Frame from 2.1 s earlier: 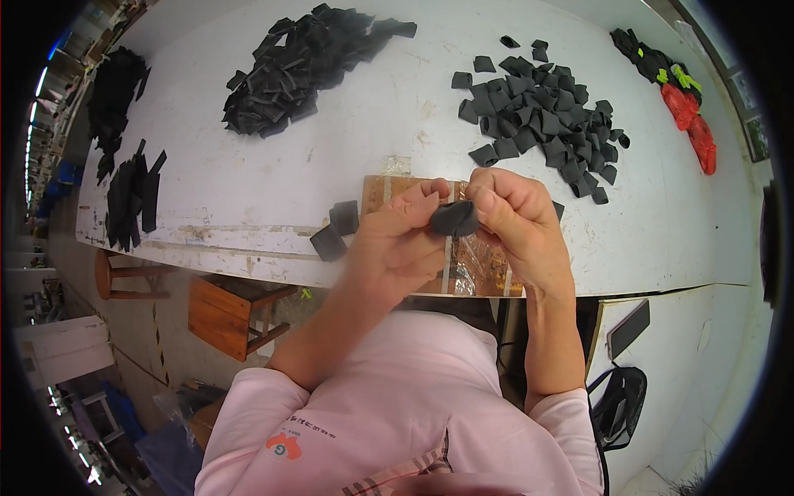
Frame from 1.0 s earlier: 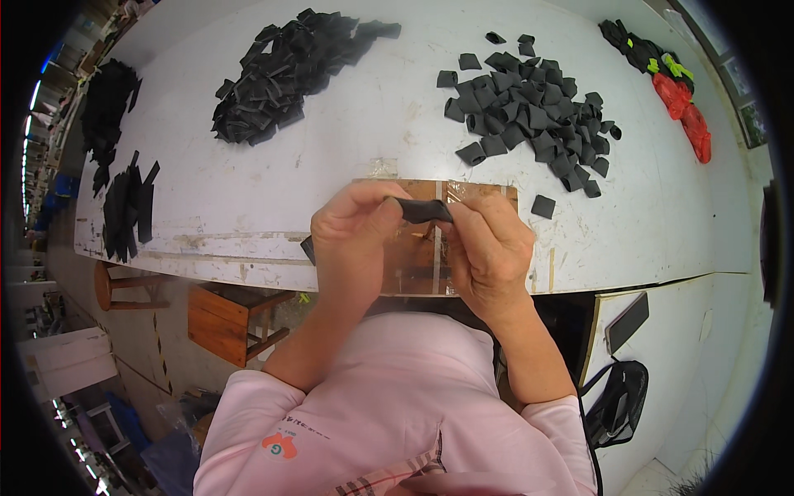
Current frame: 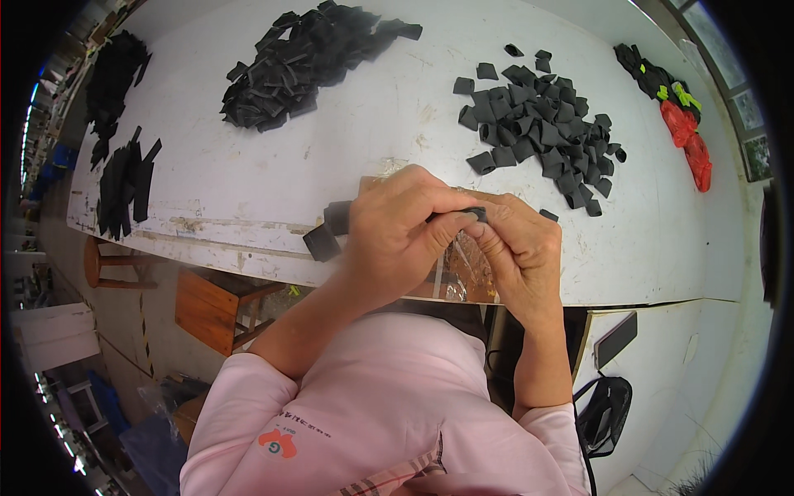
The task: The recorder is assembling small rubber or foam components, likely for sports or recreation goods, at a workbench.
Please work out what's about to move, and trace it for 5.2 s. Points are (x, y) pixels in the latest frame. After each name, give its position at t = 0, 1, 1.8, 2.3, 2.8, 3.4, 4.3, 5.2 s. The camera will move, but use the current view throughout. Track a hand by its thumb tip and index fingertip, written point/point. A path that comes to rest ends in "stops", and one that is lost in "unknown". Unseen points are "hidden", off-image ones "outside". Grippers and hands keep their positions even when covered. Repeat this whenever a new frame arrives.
small black fabric sleeve: (321, 243) (315, 239) (385, 291) (394, 299) (400, 260) (433, 274) (474, 226) (466, 224)
left hand: (462, 213)/(467, 204) (335, 232)/(314, 228) (390, 292)/(397, 284) (396, 284)/(401, 282) (414, 270)/(412, 268) (421, 266)/(423, 255) (435, 212)/(446, 193) (407, 208)/(419, 201)
right hand: (468, 227)/(468, 208) (568, 177)/(543, 174) (413, 263)/(410, 267) (414, 274)/(415, 277) (420, 273)/(424, 263) (458, 259)/(446, 268) (466, 203)/(461, 225) (458, 228)/(469, 219)

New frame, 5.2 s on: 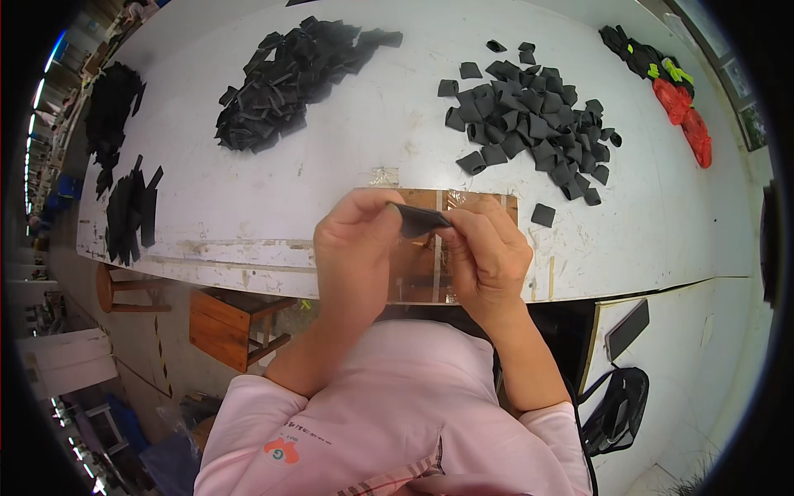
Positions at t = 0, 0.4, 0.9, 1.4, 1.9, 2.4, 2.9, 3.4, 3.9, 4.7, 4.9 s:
small black fabric sleeve: (419, 221) (416, 221) (445, 218) hidden hidden hidden hidden hidden hidden hidden hidden
small black fabric sleeve: (329, 230) (329, 230) (329, 230) (335, 227) (394, 281) (421, 270) (425, 258) (425, 276) (436, 258) (435, 229) (438, 222)
left hand: (385, 213)/(397, 205) (382, 214)/(393, 207) (431, 210)/(435, 202) (341, 232)/(330, 211) (393, 268)/(407, 268) (392, 241)/(406, 244) (417, 264)/(403, 257) (416, 272)/(414, 270) (434, 274)/(434, 257) (411, 219)/(424, 201) (417, 210)/(411, 178)
right hand: (440, 229)/(448, 218) (441, 222)/(450, 215) (447, 224)/(449, 216) (544, 159)/(523, 157) (411, 277)/(414, 249) (426, 275)/(432, 268) (432, 268)/(441, 262) (425, 288)/(433, 266) (450, 257)/(454, 257) (445, 210)/(447, 234) (449, 207)/(454, 216)

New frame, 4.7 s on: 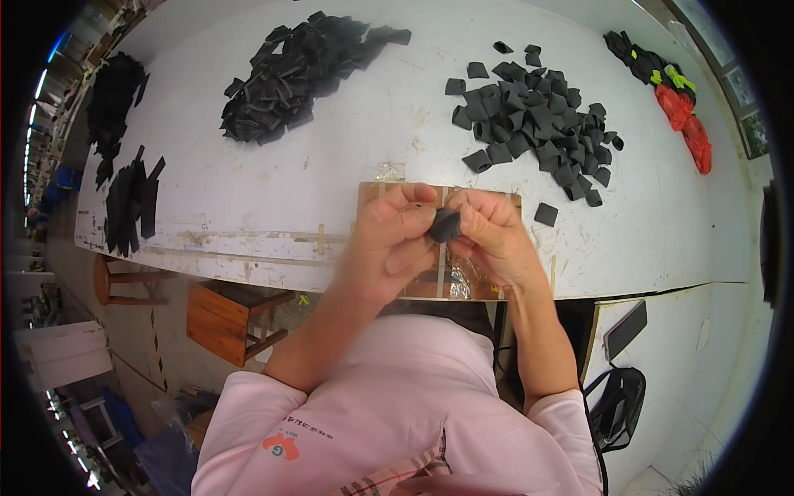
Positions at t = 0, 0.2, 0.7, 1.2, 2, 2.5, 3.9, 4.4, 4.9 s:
small black fabric sleeve: (445, 224) (448, 218) (428, 203) (424, 210) (431, 207) (480, 214) (479, 44) stops
bunch of black fabric sleeves: hidden hidden hidden hidden hidden hidden (278, 116) (345, 198) (382, 213)
left hand: (423, 214)/(437, 196) (430, 205)/(425, 173) (394, 182)/(410, 182) (387, 198)/(406, 195) (444, 214)/(445, 200) (455, 220)/(453, 204) (295, 126)/(297, 120) (364, 210)/(365, 186) (370, 197)/(377, 181)
right hand: (458, 205)/(458, 230) (460, 203)/(465, 212) (446, 225)/(460, 201) (451, 229)/(457, 199) (452, 233)/(463, 205) (472, 216)/(465, 209) (482, 202)/(484, 199) stops

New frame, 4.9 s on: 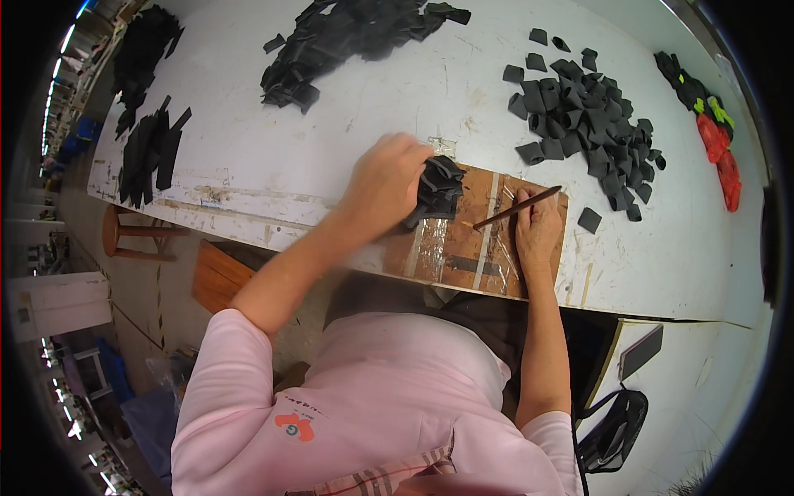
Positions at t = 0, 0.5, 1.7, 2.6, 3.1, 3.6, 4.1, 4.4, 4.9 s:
bunch of black fabric sleeves: (428, 188) (406, 199) (383, 188) stops
small black fabric sleeve: hidden hidden (475, 272) (487, 241) (487, 246) (512, 195) (511, 201) (502, 181) (496, 192)
left hand: (418, 169)/(428, 153) (429, 168)/(434, 166) (459, 275)/(456, 275) (473, 247)/(472, 247) (475, 250)/(477, 241) (487, 167)/(509, 163) (526, 202)/(538, 156) (488, 152)/(500, 149) (478, 171)/(490, 173)
right hand: (525, 194)/(526, 194) (531, 199)/(532, 197) (484, 256)/(477, 248) (487, 259)/(493, 253) (507, 251)/(506, 251) (544, 174)/(532, 201) (546, 190)/(545, 189) (510, 213)/(539, 184) (522, 214)/(532, 207)

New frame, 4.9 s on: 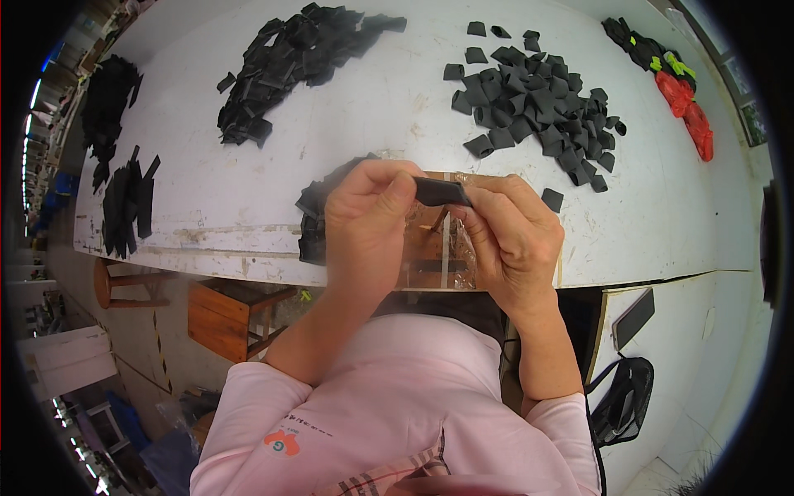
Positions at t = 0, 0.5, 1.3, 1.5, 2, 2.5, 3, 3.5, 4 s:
bunch of black fabric sleeves: (318, 208) (358, 201) (335, 208) stops
small black fabric sleeve: (440, 192) (589, 92) (552, 204) stops
small black fabric sleeve: hidden hidden (419, 234) (424, 241) (440, 238) (457, 194) (451, 194) (462, 194) (443, 189)
left hand: (403, 179)/(416, 178) (363, 184)/(363, 165) (417, 244)/(419, 241) (418, 246)/(420, 241) (423, 238)/(427, 226) (426, 171)/(438, 160) (427, 185)/(436, 170) (453, 181)/(460, 164) (405, 172)/(414, 172)
right hand: (462, 209)/(468, 201) (529, 163)/(504, 171) (421, 254)/(434, 232) (436, 260)/(437, 244) (461, 240)/(455, 238) (480, 173)/(461, 193) (464, 171)/(459, 195) (440, 225)/(476, 187) (470, 208)/(471, 194)

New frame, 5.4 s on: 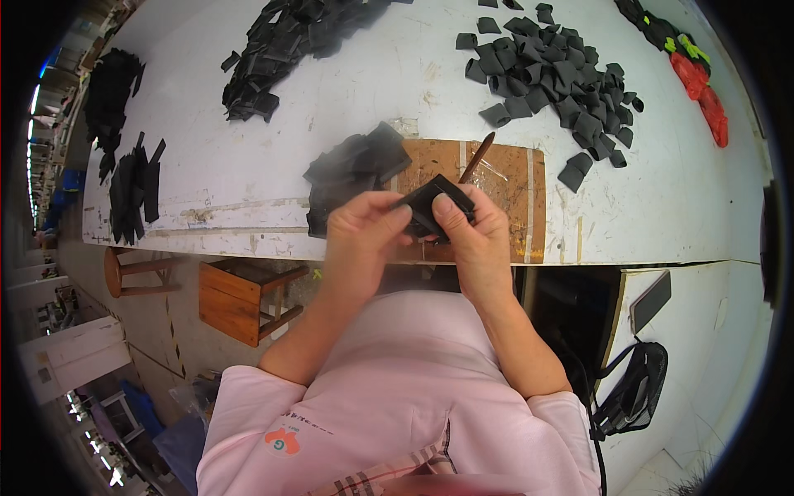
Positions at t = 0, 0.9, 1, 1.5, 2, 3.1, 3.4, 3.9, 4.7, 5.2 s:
small black fabric sleeve: (437, 206) (463, 219) (459, 220) (474, 223) (468, 227) (460, 219) (475, 186) (463, 167) (457, 141) (452, 146)
left hand: (403, 210)/(403, 194) (446, 221)/(445, 211) (451, 224)/(452, 220) (443, 224)/(444, 217) (455, 228)/(456, 229) (447, 224)/(450, 209) (434, 173)/(453, 161) (428, 157)/(448, 143) (419, 118)/(430, 121) (396, 132)/(414, 131)
right hand: (442, 196)/(431, 197) (467, 208)/(463, 210) (465, 209)/(460, 211) (475, 215)/(472, 202) (473, 212)/(465, 204) (480, 212)/(475, 223) (501, 157)/(492, 192) (483, 139)/(474, 164) (463, 171)/(481, 133) (482, 163)/(484, 136)

